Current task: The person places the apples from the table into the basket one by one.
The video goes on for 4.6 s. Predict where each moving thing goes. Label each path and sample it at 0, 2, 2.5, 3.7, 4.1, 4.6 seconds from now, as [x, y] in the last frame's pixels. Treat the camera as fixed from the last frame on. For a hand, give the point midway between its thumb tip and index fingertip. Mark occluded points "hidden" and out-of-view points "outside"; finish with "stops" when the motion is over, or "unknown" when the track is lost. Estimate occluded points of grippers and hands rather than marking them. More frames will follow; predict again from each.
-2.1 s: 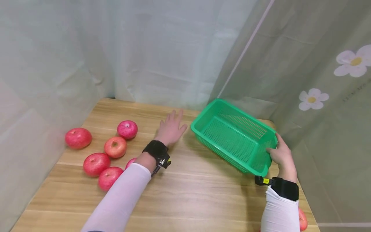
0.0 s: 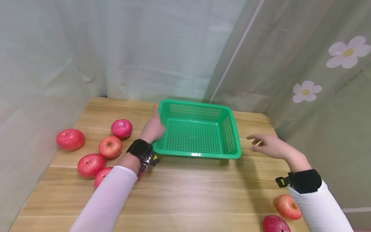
dark pink apple: [276, 226] [263, 211] [256, 200] [241, 173] [228, 148] hidden
right hand: [242, 145] [252, 212] [245, 203] [229, 175] [217, 149] unknown

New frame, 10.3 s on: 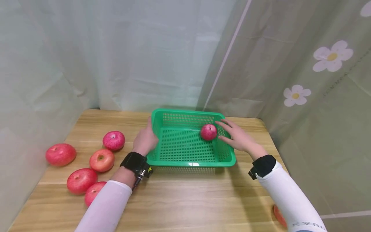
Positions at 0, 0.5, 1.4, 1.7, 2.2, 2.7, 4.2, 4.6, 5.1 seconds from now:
orange-red apple: [283, 215] [283, 215] [283, 215] [283, 215] [287, 214] [286, 212] [275, 194] [269, 187] [266, 181]
right hand: [211, 130] [228, 138] [259, 181] [266, 195] [269, 202] [268, 208] [260, 192] [254, 185] [252, 181]

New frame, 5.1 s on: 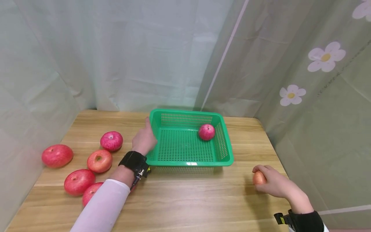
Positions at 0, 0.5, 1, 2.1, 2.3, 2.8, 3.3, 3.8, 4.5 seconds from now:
orange-red apple: [262, 179] [257, 169] [250, 156] [218, 145] [213, 146] [210, 150] [210, 153] stops
right hand: [249, 180] [245, 168] [238, 156] [206, 145] [202, 147] [199, 153] [197, 156] stops

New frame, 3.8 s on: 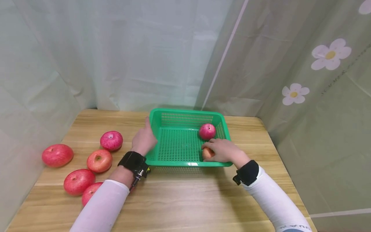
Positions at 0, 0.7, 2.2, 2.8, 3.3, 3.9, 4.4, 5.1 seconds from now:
left hand: [142, 128] [142, 128] [141, 127] [141, 127] [145, 122] [139, 168] [130, 187] [127, 188]
right hand: [197, 156] [196, 155] [218, 132] stops

